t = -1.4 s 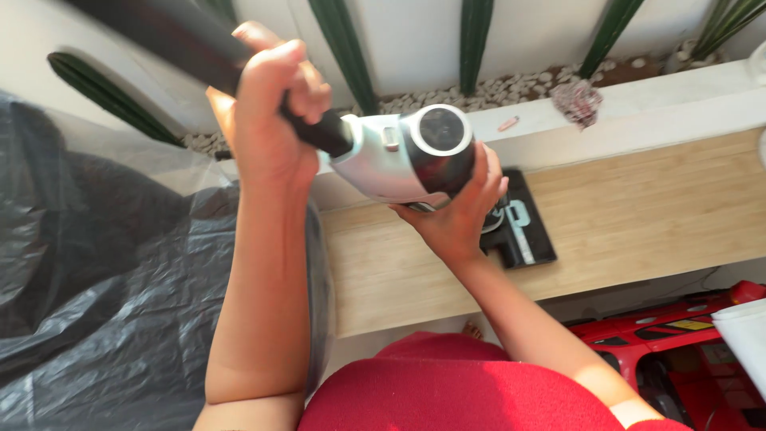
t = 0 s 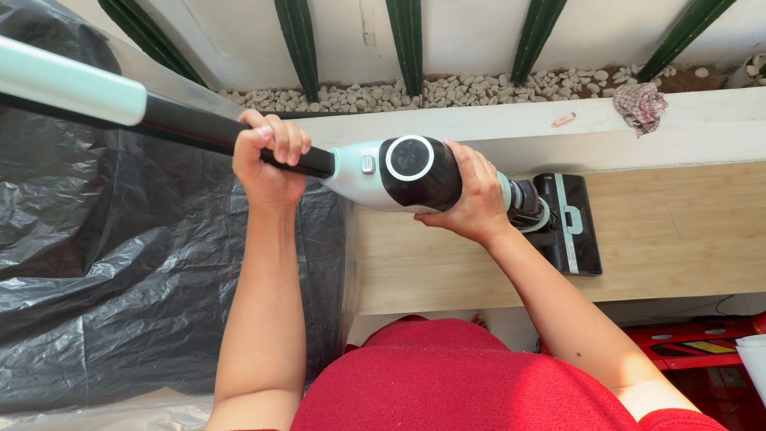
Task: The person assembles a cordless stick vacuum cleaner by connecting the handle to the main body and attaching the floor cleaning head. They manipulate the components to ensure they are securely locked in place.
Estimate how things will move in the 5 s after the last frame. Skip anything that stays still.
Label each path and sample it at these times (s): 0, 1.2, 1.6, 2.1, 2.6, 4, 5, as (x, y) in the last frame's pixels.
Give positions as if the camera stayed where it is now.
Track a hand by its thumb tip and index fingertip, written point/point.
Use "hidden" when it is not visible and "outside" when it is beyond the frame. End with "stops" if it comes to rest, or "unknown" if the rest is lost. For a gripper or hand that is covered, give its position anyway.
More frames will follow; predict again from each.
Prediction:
mint and black cordless stick vacuum: (389, 176) (508, 179) (571, 169) (624, 165) (605, 164) (648, 147) (714, 152)
left hand: (266, 131)/(264, 144) (421, 86)/(410, 108) (527, 68)/(501, 90) (625, 33)/(580, 59) (582, 45)/(546, 69) (614, 60)/(588, 81) (659, 97)/(644, 105)
right hand: (420, 216)/(447, 141) (502, 222)/(580, 144) (545, 215)/(643, 137) (559, 215)/(696, 141) (550, 211)/(677, 144) (614, 205)/(742, 138) (683, 190)/outside

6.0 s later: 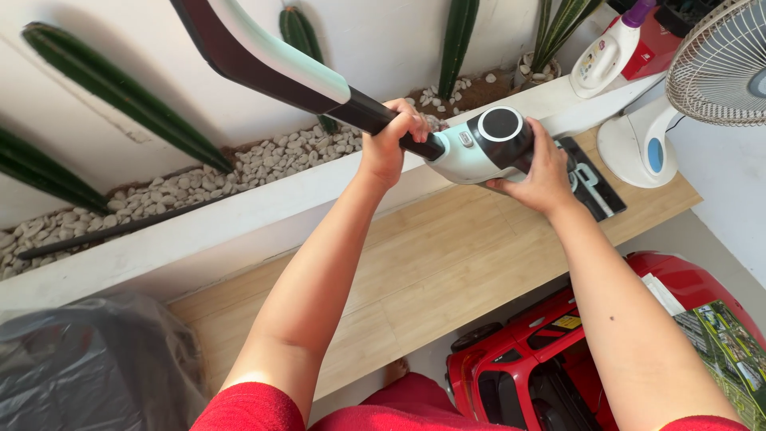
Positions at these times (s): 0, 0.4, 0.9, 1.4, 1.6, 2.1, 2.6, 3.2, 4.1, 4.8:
mint and black cordless stick vacuum: (482, 151) (361, 193) (191, 250) (207, 256) (248, 249) (302, 226) (334, 214) (375, 198) (419, 192) (54, 368)
left hand: (411, 119)/(406, 130) (258, 170)/(255, 182) outside (2, 238)/(11, 247) (75, 224)/(81, 239) (166, 208)/(169, 217) (204, 199)/(208, 207) (258, 178)/(261, 187) (324, 169)/(321, 181) outside
right hand: (487, 185)/(526, 118) (384, 226)/(417, 159) (247, 276)/(271, 201) (261, 283)/(266, 198) (293, 273)/(294, 196) (340, 251)/(347, 179) (365, 243)/(375, 171) (399, 230)/(414, 159) (439, 221)/(448, 150) (140, 382)/(132, 277)

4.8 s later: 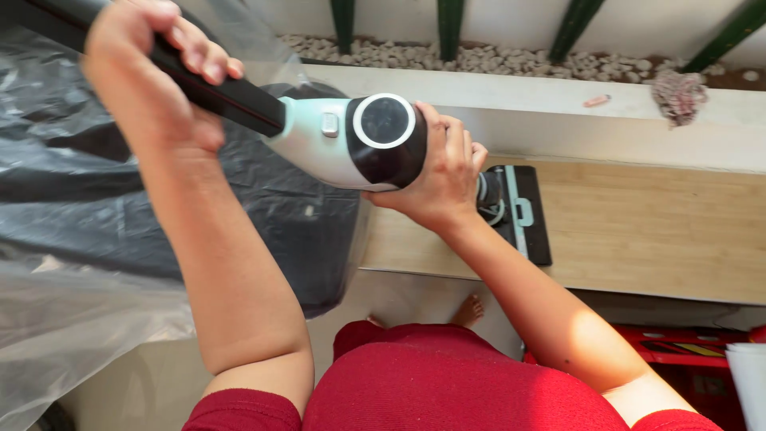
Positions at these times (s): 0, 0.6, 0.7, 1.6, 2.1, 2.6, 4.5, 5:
mint and black cordless stick vacuum: (356, 146) (216, 162) (234, 159) (509, 165) (609, 172) (714, 210) (447, 115) (426, 136)
left hand: (154, 15)/(165, 46) outside outside (376, 58)/(380, 81) (516, 73)/(513, 84) (657, 151)/(640, 166) unknown
right hand: (371, 195)/(421, 103) (273, 210)/(295, 121) (291, 206)/(307, 120) (524, 218)/(555, 140) (607, 225)/(643, 149) (683, 254)/outside (441, 154)/(517, 82) (444, 193)/(483, 106)

